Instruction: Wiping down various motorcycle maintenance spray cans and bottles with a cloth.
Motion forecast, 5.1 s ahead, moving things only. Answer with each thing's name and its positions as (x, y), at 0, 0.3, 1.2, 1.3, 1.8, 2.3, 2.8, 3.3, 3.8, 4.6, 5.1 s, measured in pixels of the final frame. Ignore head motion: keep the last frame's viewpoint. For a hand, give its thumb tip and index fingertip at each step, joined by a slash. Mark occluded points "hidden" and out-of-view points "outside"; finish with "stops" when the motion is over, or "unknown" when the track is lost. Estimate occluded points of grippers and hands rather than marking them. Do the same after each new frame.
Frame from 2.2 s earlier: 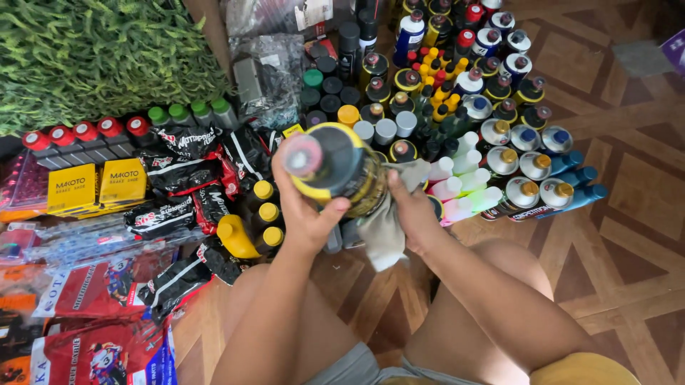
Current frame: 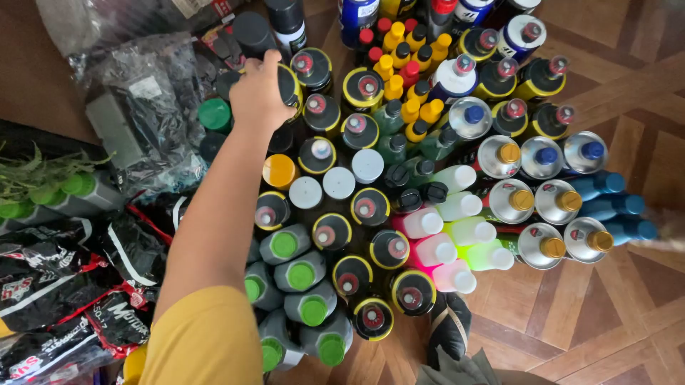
grey cleaning cloth: hidden hidden (473, 355) (470, 353) (472, 353) (475, 353) (481, 354) outside outside (339, 319) outside
yellow and black oil bottle: (278, 93) (281, 99) (264, 105) stops
yellow and black oil bottle: (310, 71) (310, 71) (304, 69) (304, 67) (295, 71) (298, 53) hidden hidden outside outside outside
left hand: (292, 110)/(277, 61) (290, 121)/(276, 72) (321, 81)/(288, 50) (325, 83)/(287, 51) (323, 87)/(287, 63) (324, 74)/(271, 29) outside unknown

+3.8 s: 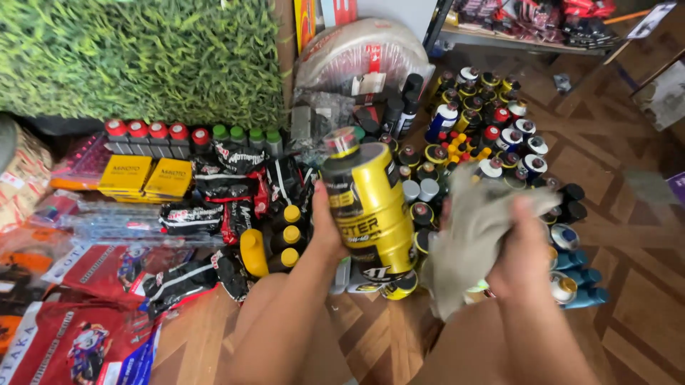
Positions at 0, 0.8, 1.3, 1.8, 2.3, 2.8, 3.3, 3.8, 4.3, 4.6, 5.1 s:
grey cleaning cloth: (473, 235) (415, 218) (425, 220) (386, 230) (399, 248) (361, 224) (399, 231) (407, 254) (400, 229) (424, 221) (400, 244)
yellow and black oil bottle: (367, 212) (372, 206) (391, 227) (346, 193) (353, 197) (377, 187) (352, 193) (359, 191) (355, 195) (385, 222) (358, 193)
left hand: (317, 179)/(363, 173) (336, 186)/(364, 177) (372, 210)/(385, 201) (299, 185)/(329, 174) (309, 180)/(352, 172) (351, 193)/(355, 177) (314, 184)/(341, 176) (317, 187)/(339, 178) (324, 188)/(349, 182) (385, 220)/(365, 182) (316, 188)/(324, 167)
right hand: (516, 200)/(473, 189) (420, 200)/(410, 191) (424, 201)/(428, 173) (366, 246)/(382, 198) (394, 226)/(376, 219) (364, 241)/(361, 201) (376, 235)/(382, 222) (403, 226)/(386, 211) (371, 244)/(380, 203) (399, 208)/(430, 168) (383, 248)/(385, 213)

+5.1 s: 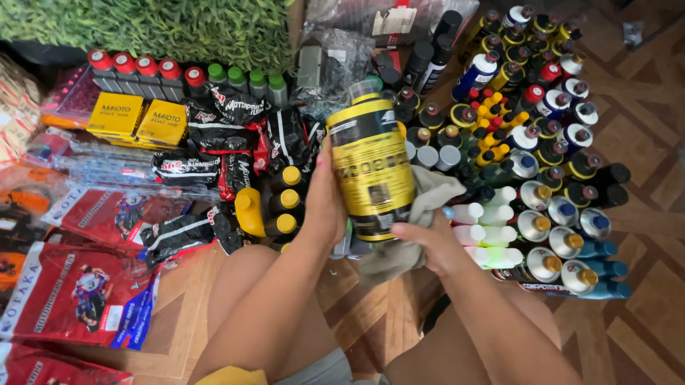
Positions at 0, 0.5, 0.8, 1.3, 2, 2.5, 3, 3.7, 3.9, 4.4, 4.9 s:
grey cleaning cloth: (415, 225) (406, 263) (438, 208) (448, 209) (397, 221) (445, 220) (456, 222) (459, 211) (422, 249) (428, 271) (425, 227)
yellow and black oil bottle: (371, 166) (351, 179) (342, 173) (403, 200) (403, 194) (382, 191) (401, 226) (398, 224) (373, 199) (409, 184) (368, 182)
left hand: (322, 155)/(335, 128) (277, 144)/(326, 123) (300, 155)/(313, 121) (416, 243)/(395, 156) (396, 219)/(399, 157) (400, 230)/(373, 146) (400, 250)/(384, 144) (405, 230)/(390, 170) (354, 190)/(359, 156) (354, 186)/(351, 137) (352, 178)/(326, 144)
right hand: (396, 229)/(402, 186) (424, 221)/(387, 212) (398, 218)/(420, 172) (448, 203)/(438, 166) (390, 230)/(400, 195) (414, 224)/(428, 196) (453, 224)/(437, 186) (427, 225)/(451, 182) (428, 225)/(411, 204) (463, 194)/(411, 195) (405, 236)/(424, 211)

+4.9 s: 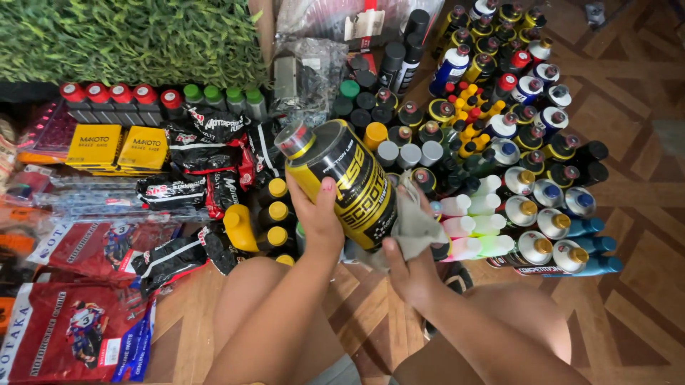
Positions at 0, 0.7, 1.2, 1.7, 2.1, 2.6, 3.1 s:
grey cleaning cloth: (410, 222) (426, 273) (415, 271) (395, 261) (444, 236) (404, 278) (443, 270)
yellow and black oil bottle: (348, 184) (381, 217) (371, 202) (379, 200) (403, 233) (367, 220) (392, 207)
left hand: (331, 181)/(303, 150) (369, 239)/(347, 167) (355, 246)/(340, 155) (396, 244)/(352, 156) (413, 280)/(395, 187) (372, 269)/(341, 166) (385, 231)/(372, 160)
right hand: (390, 233)/(407, 206) (420, 189)/(393, 190) (423, 207)/(384, 204) (413, 239)/(404, 228) (474, 204)/(422, 172) (404, 206)/(370, 214) (449, 216)/(439, 228)

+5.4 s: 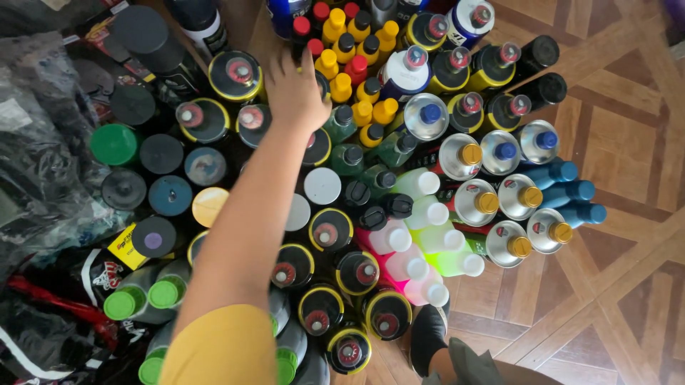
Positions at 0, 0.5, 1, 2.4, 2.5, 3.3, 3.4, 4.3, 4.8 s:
grey cleaning cloth: hidden hidden (480, 357) outside (319, 377) outside outside outside outside
yellow and black oil bottle: (315, 90) (315, 90) (186, 295) hidden outside outside outside outside outside
left hand: (325, 99)/(304, 47) (331, 116)/(310, 73) (290, 213)/(44, 145) outside outside outside outside outside outside

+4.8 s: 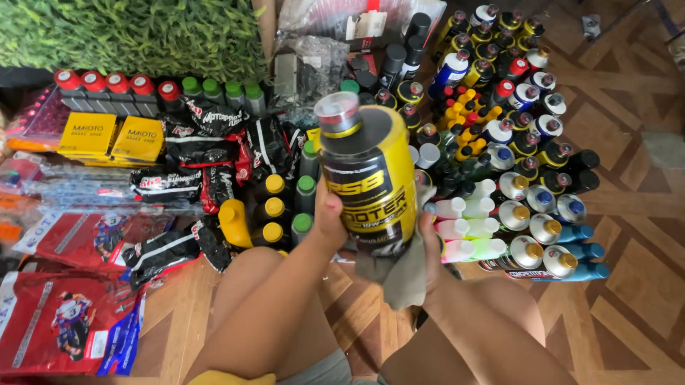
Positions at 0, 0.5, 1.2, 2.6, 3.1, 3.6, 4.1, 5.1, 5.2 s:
grey cleaning cloth: (402, 267) (423, 217) (446, 271) (463, 225) (413, 248) (420, 288) (439, 247) (452, 254) (464, 234)
yellow and black oil bottle: (369, 180) (378, 153) (413, 227) (422, 237) (387, 208) (378, 222) (364, 192) (401, 231) (420, 259)
left hand: (333, 200)/(356, 150) (406, 206)/(347, 136) (399, 268)/(391, 182) (422, 282)/(414, 193) (402, 240)/(372, 160) (382, 260)/(367, 167) (380, 217)/(336, 141) (399, 278)/(402, 186) (408, 305)/(422, 205)
right hand: (431, 207)/(381, 193) (441, 196)/(422, 192) (465, 194)/(417, 183) (500, 217)/(501, 153) (411, 249)/(433, 208) (416, 218)/(376, 226) (441, 229)/(441, 220) (445, 242)/(451, 212) (435, 245)/(442, 215)

